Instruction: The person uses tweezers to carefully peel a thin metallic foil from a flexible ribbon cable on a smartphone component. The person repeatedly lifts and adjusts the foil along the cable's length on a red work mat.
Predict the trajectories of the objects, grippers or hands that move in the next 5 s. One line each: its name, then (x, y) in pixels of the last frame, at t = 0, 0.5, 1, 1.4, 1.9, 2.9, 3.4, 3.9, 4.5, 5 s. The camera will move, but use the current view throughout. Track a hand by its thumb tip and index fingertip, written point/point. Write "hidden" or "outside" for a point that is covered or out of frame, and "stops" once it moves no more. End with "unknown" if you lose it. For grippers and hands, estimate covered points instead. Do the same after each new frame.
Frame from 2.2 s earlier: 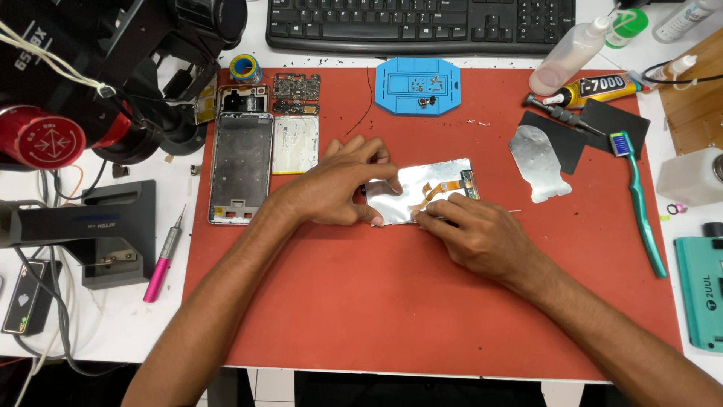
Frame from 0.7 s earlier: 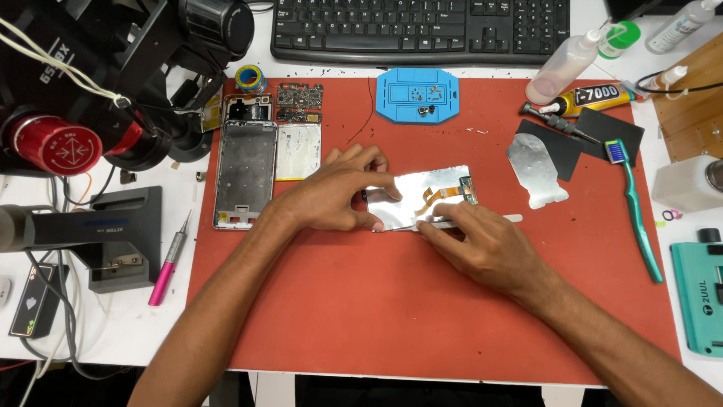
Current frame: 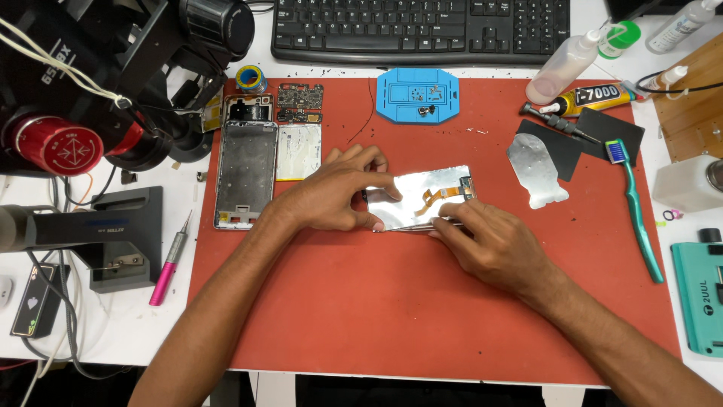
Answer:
metal tweezers: (450, 225) (456, 220) (474, 212) (439, 220) (437, 222) (432, 227) (431, 226) (431, 226) (424, 228) (407, 230)
left hand: (382, 232)/(397, 199) (382, 230)/(396, 200) (410, 218)/(397, 214) (414, 225)/(406, 220) (377, 174)/(364, 180) (399, 215)/(399, 169) (395, 220)/(395, 182) stops
right hand: (437, 228)/(438, 225) (439, 225)/(433, 220) (449, 216)/(442, 203) (445, 218)/(451, 221) (449, 214)/(482, 236) (438, 226)/(441, 224) (440, 225)/(445, 227) (442, 225)/(449, 228) (434, 227)/(442, 230) (419, 232)/(430, 236)

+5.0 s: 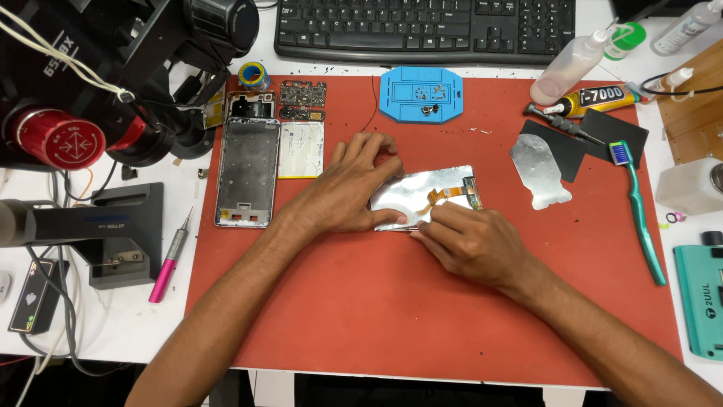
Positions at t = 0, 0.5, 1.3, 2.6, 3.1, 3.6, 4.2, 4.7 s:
metal tweezers: (409, 230) (405, 230) (428, 227) (476, 219) (407, 230) (494, 215) (430, 227) (426, 228)
left hand: (400, 220)/(398, 181) (399, 221)/(396, 181) (402, 221)/(395, 183) (405, 220)/(422, 184) (406, 222)/(415, 189) (406, 220)/(415, 189) (405, 222)/(414, 188) (396, 191)/(402, 179)
right hand: (422, 231)/(432, 235) (418, 231)/(427, 236) (436, 226)/(451, 232) (482, 218)/(497, 221) (416, 232)/(423, 232) (501, 211)/(508, 214) (438, 225)/(444, 225) (428, 231)/(430, 222)

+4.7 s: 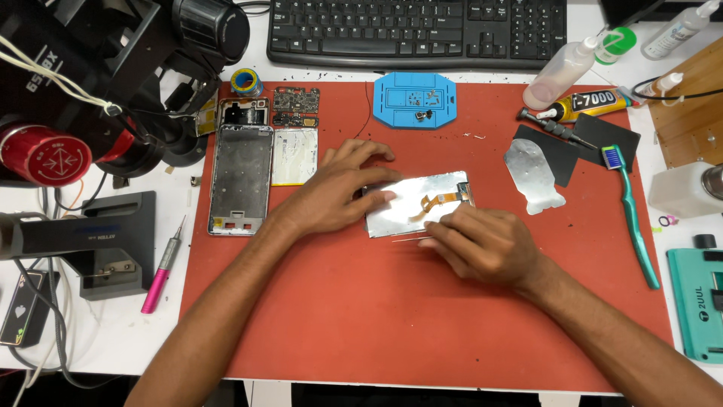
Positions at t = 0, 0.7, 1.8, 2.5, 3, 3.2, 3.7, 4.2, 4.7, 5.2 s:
foil-backed phone display with ribbon cable: (417, 205) (418, 204) (421, 205) (435, 196) (438, 197) (436, 197) (411, 211) stops
metal tweezers: (423, 235) (489, 227) (452, 252) (509, 220) (508, 223) (508, 221) (494, 222) (478, 224) stops
left hand: (392, 197)/(398, 185) (360, 186)/(381, 177) (380, 211)/(403, 189) (420, 243)/(446, 178) (426, 249)/(465, 167) (438, 249)/(450, 177) (430, 248)/(398, 190) (442, 242)/(431, 201) (444, 242)/(427, 202) (436, 242)/(429, 201)
right hand: (424, 238)/(427, 229) (461, 212)/(466, 191) (447, 264)/(433, 246) (488, 245)/(478, 225) (489, 243)/(474, 231) (486, 237)/(487, 240) (486, 232)/(480, 227) (483, 218)/(483, 221) (486, 216)/(486, 224) (485, 218)/(488, 225)

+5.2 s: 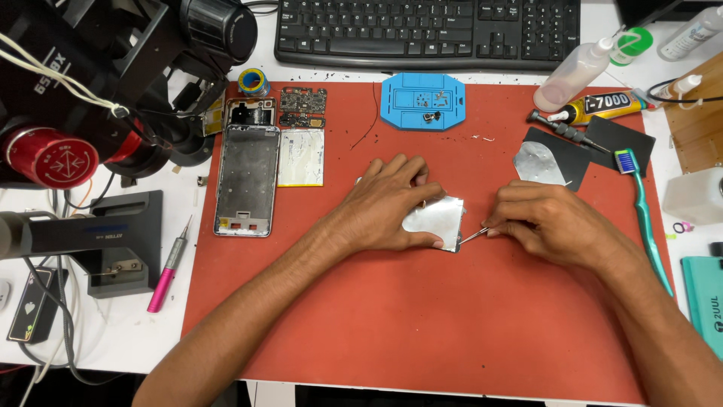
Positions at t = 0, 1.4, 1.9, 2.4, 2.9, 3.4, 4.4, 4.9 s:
foil-backed phone display with ribbon cable: (413, 219) (413, 205) stops
metal tweezers: (481, 232) (496, 230) (490, 231) (488, 226) (478, 229) stops
left hand: (442, 247)/(435, 205) (445, 223)/(421, 185) stops
right hand: (492, 223)/(495, 231) (489, 233)/(504, 236) (487, 232)/(495, 236) (484, 231)/(483, 228) (485, 232)/(484, 234) (490, 230)/(473, 220) (488, 228)/(489, 231) (483, 231)/(475, 222)

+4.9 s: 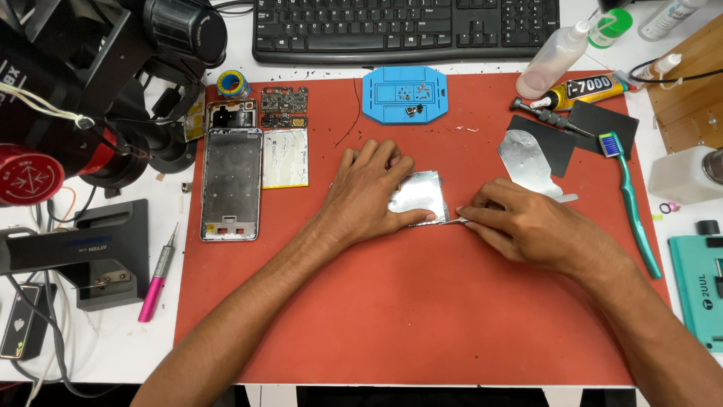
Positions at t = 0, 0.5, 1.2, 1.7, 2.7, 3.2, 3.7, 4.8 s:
left hand: (434, 217)/(406, 177) (435, 217)/(405, 178) (432, 218)/(405, 178) (432, 219)/(405, 179) (433, 218)/(404, 179) (432, 218)/(405, 177) (430, 224)/(406, 178) (414, 217)/(409, 179)
right hand: (470, 222)/(461, 213) (469, 218)/(485, 226) (469, 219)/(473, 213) (469, 219)/(478, 216) (473, 214)/(483, 215) (474, 213)/(488, 214) (476, 216)/(482, 214) (470, 220)/(467, 209)

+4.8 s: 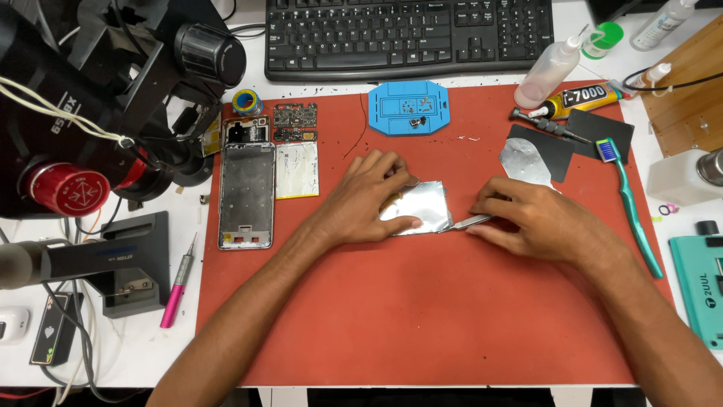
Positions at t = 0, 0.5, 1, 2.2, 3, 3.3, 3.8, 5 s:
metal tweezers: (477, 219) (469, 225) (468, 226) (463, 223) (465, 224) (459, 226) (463, 225) (467, 222)

